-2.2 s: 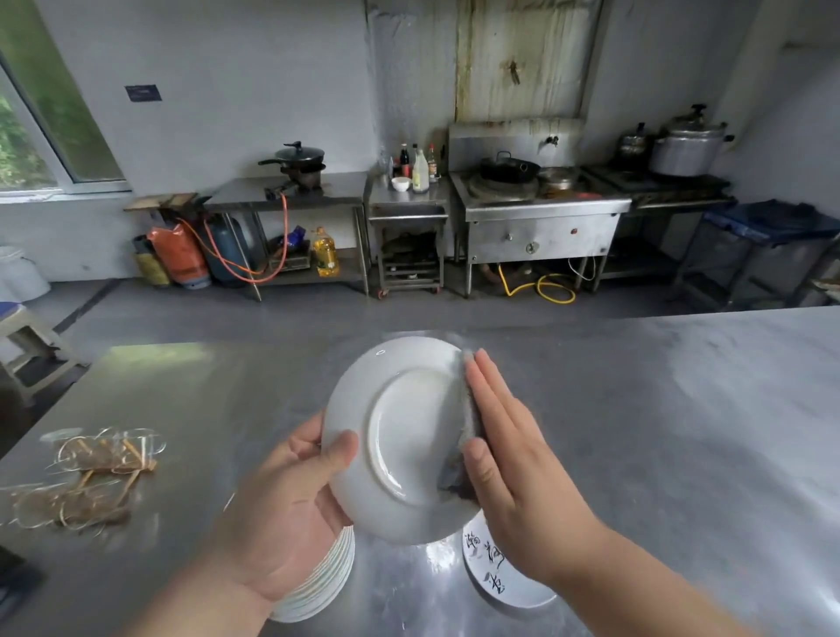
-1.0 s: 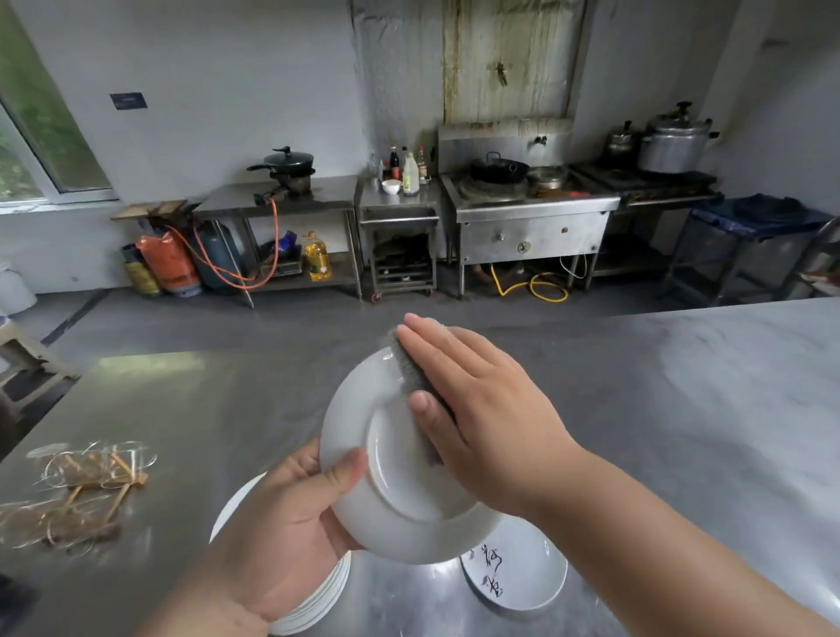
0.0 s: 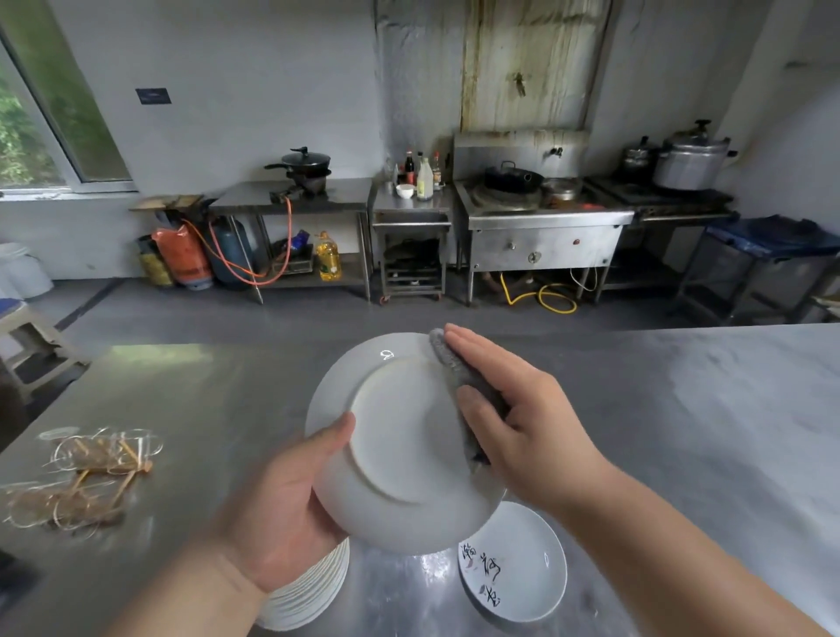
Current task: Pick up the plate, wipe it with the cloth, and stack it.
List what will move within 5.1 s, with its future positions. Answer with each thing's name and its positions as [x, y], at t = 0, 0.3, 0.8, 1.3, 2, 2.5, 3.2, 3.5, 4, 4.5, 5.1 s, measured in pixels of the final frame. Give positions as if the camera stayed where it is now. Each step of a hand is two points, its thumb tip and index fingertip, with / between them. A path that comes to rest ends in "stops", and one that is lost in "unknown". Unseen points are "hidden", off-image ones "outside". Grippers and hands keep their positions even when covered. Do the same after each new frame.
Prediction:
white plate with calligraphy: [408, 441] [390, 401] [417, 411] [426, 411] [430, 382] [430, 383] [542, 418] [578, 476] [548, 503] [519, 553] [510, 556]
gray cloth: [470, 391] [461, 388] [487, 393] [482, 373] [502, 391] [490, 408] [574, 467] [669, 525] [645, 564] [600, 592] [574, 597]
left hand: [357, 416]/[396, 396] [358, 396]/[391, 374] [387, 413]/[424, 387] [375, 424]/[399, 403] [414, 424]/[438, 387] [410, 402]/[432, 371] [516, 431]/[541, 407] [541, 476]/[546, 455] [511, 510]/[506, 520] [470, 543]/[461, 524] [460, 546]/[452, 540]
right hand: [470, 393]/[449, 335] [437, 409]/[465, 331] [479, 391]/[493, 330] [480, 367]/[474, 316] [487, 392]/[509, 340] [435, 448]/[491, 380] [553, 496]/[598, 432] [642, 449]/[631, 446] [607, 482]/[595, 511] [564, 548]/[569, 542] [552, 557]/[562, 544]

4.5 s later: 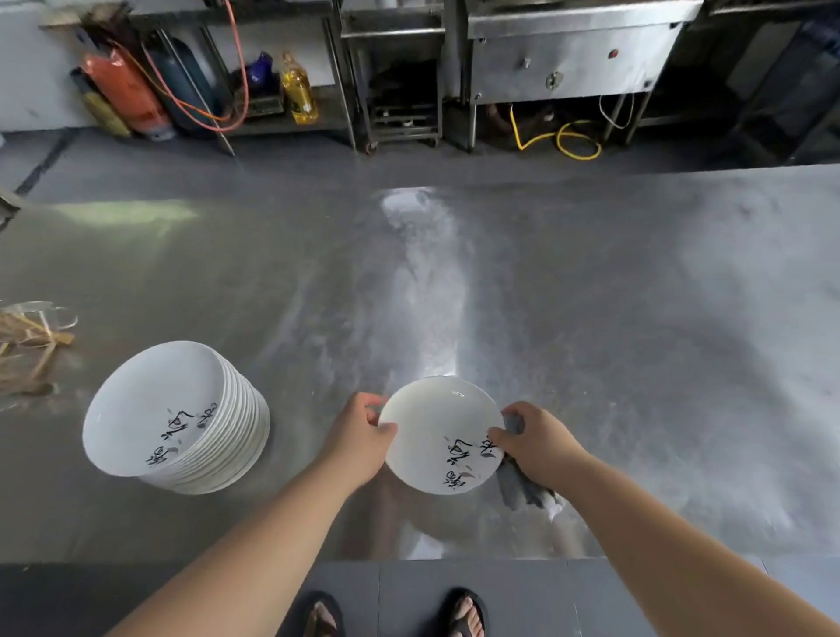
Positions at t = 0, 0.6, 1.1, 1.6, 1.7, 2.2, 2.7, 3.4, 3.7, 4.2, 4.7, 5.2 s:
white plate with calligraphy: [441, 435] [438, 433] [420, 442] stops
white plate with calligraphy: [154, 408] [154, 408] [154, 408] [174, 412] [175, 407] [198, 401] [190, 364] [210, 293] [242, 285] [208, 279] [223, 301] [242, 316]
gray cloth: [522, 473] [499, 472] [508, 454] [299, 409] [263, 415] [241, 437] [238, 417] [199, 267] [134, 201] [241, 188] [279, 316] [302, 213]
left hand: [388, 425]/[382, 405] [388, 422]/[381, 416] [366, 408]/[356, 400] [130, 388]/[121, 397] [81, 404]/[72, 413] [106, 416]/[90, 430] [88, 373]/[76, 377] [59, 321]/[81, 242] [63, 309]/[94, 211] outside/[40, 201] [24, 339]/[62, 235] [63, 360]/[106, 254]
right hand: [493, 431]/[502, 424] [484, 435]/[498, 422] [495, 416]/[512, 423] [270, 376]/[292, 377] [229, 383]/[253, 383] [226, 397]/[239, 396] [225, 367]/[231, 364] [33, 398]/[164, 229] outside/[78, 195] [102, 414]/[204, 200] [151, 548]/[243, 339] [156, 420]/[265, 207]

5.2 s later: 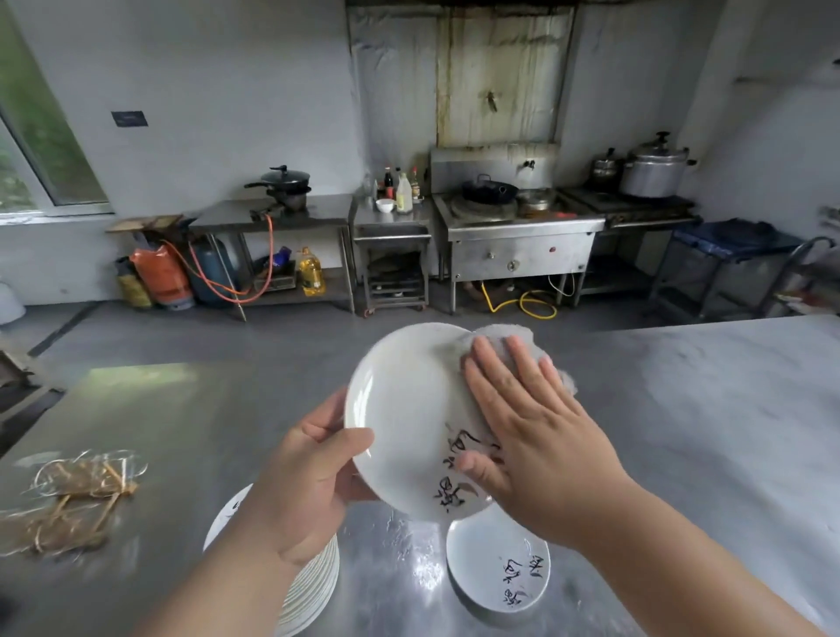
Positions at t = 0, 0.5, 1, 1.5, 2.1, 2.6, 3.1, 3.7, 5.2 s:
white plate with calligraphy: [427, 422] [427, 417] [429, 422] [413, 392] [431, 378] [439, 381] [439, 379] [457, 387] [532, 454]
gray cloth: [509, 361] [476, 363] [492, 367] [492, 395] [482, 430] [505, 374] [479, 446] [493, 444] [595, 417]
left hand: [376, 439]/[387, 385] [374, 434]/[387, 379] [370, 424]/[391, 397] [364, 426]/[385, 394] [398, 426]/[405, 382] [383, 410]/[406, 376] [404, 430]/[415, 380] [434, 438]/[439, 388] [500, 438]/[504, 406]
right hand: [452, 457]/[469, 360] [442, 456]/[458, 366] [479, 433]/[483, 364] [428, 520]/[455, 419] [404, 507]/[450, 420] [476, 430]/[480, 365] [406, 541]/[433, 444] [427, 526]/[445, 436] [554, 418]/[546, 373]

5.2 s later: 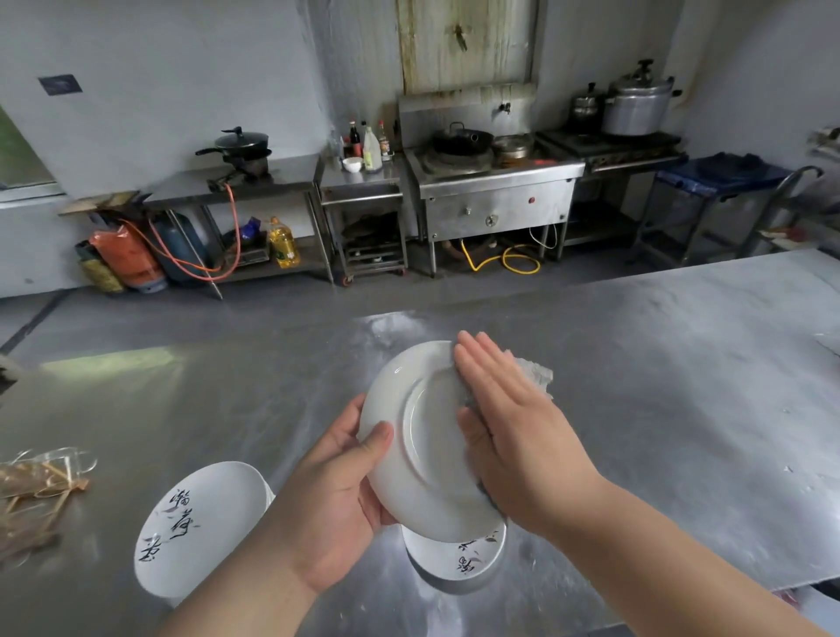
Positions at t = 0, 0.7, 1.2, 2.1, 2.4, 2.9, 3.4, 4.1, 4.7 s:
white plate with calligraphy: [436, 440] [389, 399] [388, 440] [354, 412] [342, 420] [341, 390] [350, 374] [370, 378] [402, 402]
gray cloth: [512, 391] [413, 413] [385, 378] [403, 460] [419, 402] [400, 427] [410, 409] [427, 413] [468, 369]
left hand: [395, 426]/[409, 387] [339, 384]/[355, 352] [347, 418]/[366, 376] [286, 421]/[310, 370] [281, 422]/[318, 370] [289, 409]/[321, 377] [312, 394]/[345, 361] [332, 376]/[395, 368] [361, 410]/[396, 380]
right hand: [464, 397]/[461, 345] [342, 519]/[360, 377] [332, 421]/[337, 326] [398, 451]/[451, 360] [405, 376]/[423, 295] [387, 424]/[436, 333] [394, 408]/[447, 326] [393, 419]/[462, 341] [457, 353]/[447, 313]

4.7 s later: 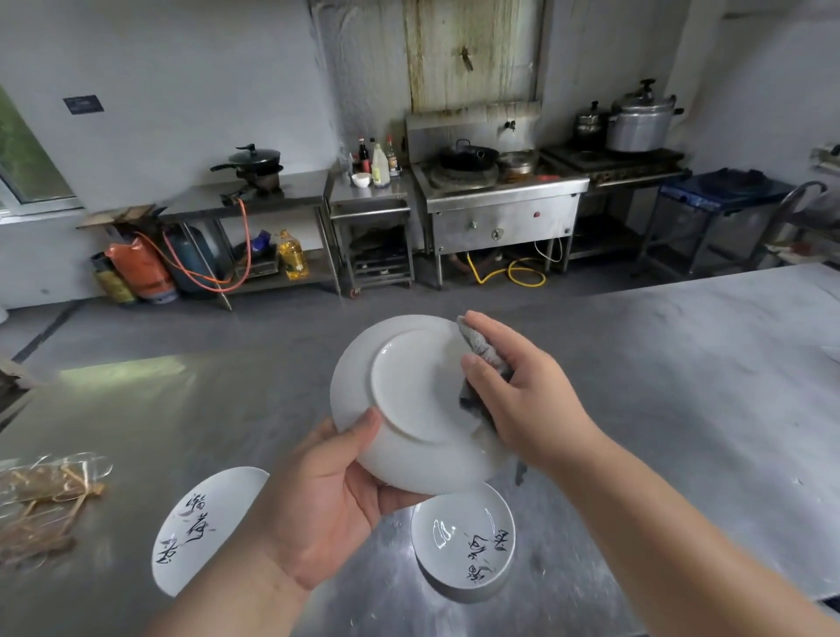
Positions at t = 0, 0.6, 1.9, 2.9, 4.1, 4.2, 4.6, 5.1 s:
white plate with calligraphy: [420, 403] [428, 384] [465, 521] [461, 526] [448, 527] stops
white plate with calligraphy: [215, 532] [215, 532] [215, 532] [215, 532] [218, 531] [219, 531] [206, 484] [231, 382]
gray cloth: [482, 374] [480, 390] [541, 538] [519, 530] [289, 538] [292, 542] [290, 523] [338, 414]
left hand: [383, 410]/[414, 383] [416, 408]/[442, 379] [414, 497]/[414, 501] [416, 512]/[408, 502] [167, 541]/[143, 575] [165, 541]/[138, 573] [150, 495]/[144, 502] [171, 414]/[185, 388]
right hand: [471, 358]/[461, 321] [470, 386]/[512, 335] [510, 509]/[504, 486] [505, 512]/[518, 511] [276, 519]/[281, 517] [279, 521]/[286, 520] [271, 492]/[278, 492] [332, 370]/[336, 359]

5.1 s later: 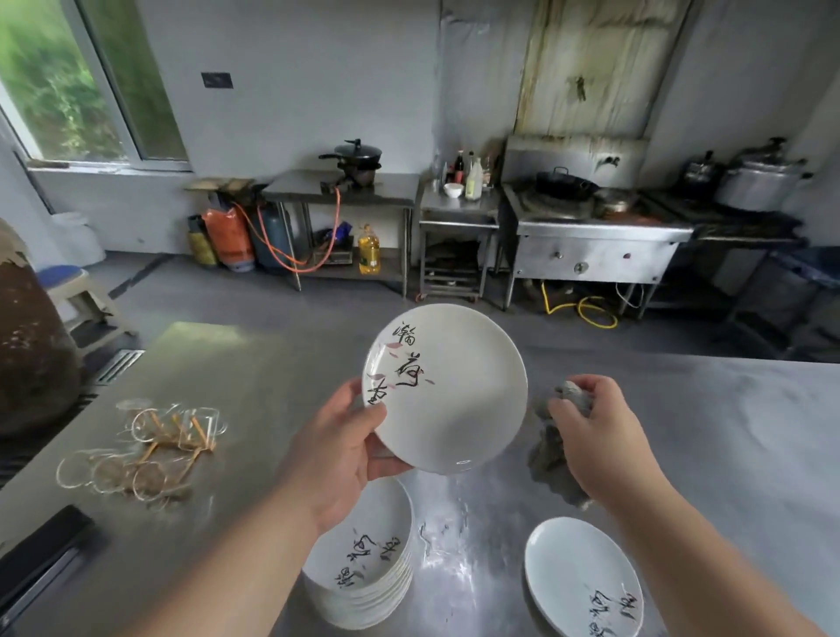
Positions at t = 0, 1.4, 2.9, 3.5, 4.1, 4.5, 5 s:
white plate with calligraphy: [445, 387] [651, 373] [622, 374] [656, 407] [644, 424] [665, 465] [662, 459]
gray cloth: [556, 447] [689, 431] [683, 418] [699, 340] [658, 404] [686, 424] [689, 432]
left hand: [389, 407]/[392, 382] [569, 410]/[572, 349] [551, 405]/[558, 350] [591, 422]/[617, 373] [572, 433]/[602, 383] [583, 464]/[617, 415] [589, 464]/[610, 411]
right hand: [552, 398]/[559, 388] [650, 548]/[595, 395] [634, 505]/[633, 387] [643, 407]/[645, 300] [673, 377]/[670, 311] [687, 385]/[718, 411] [703, 393]/[701, 396]

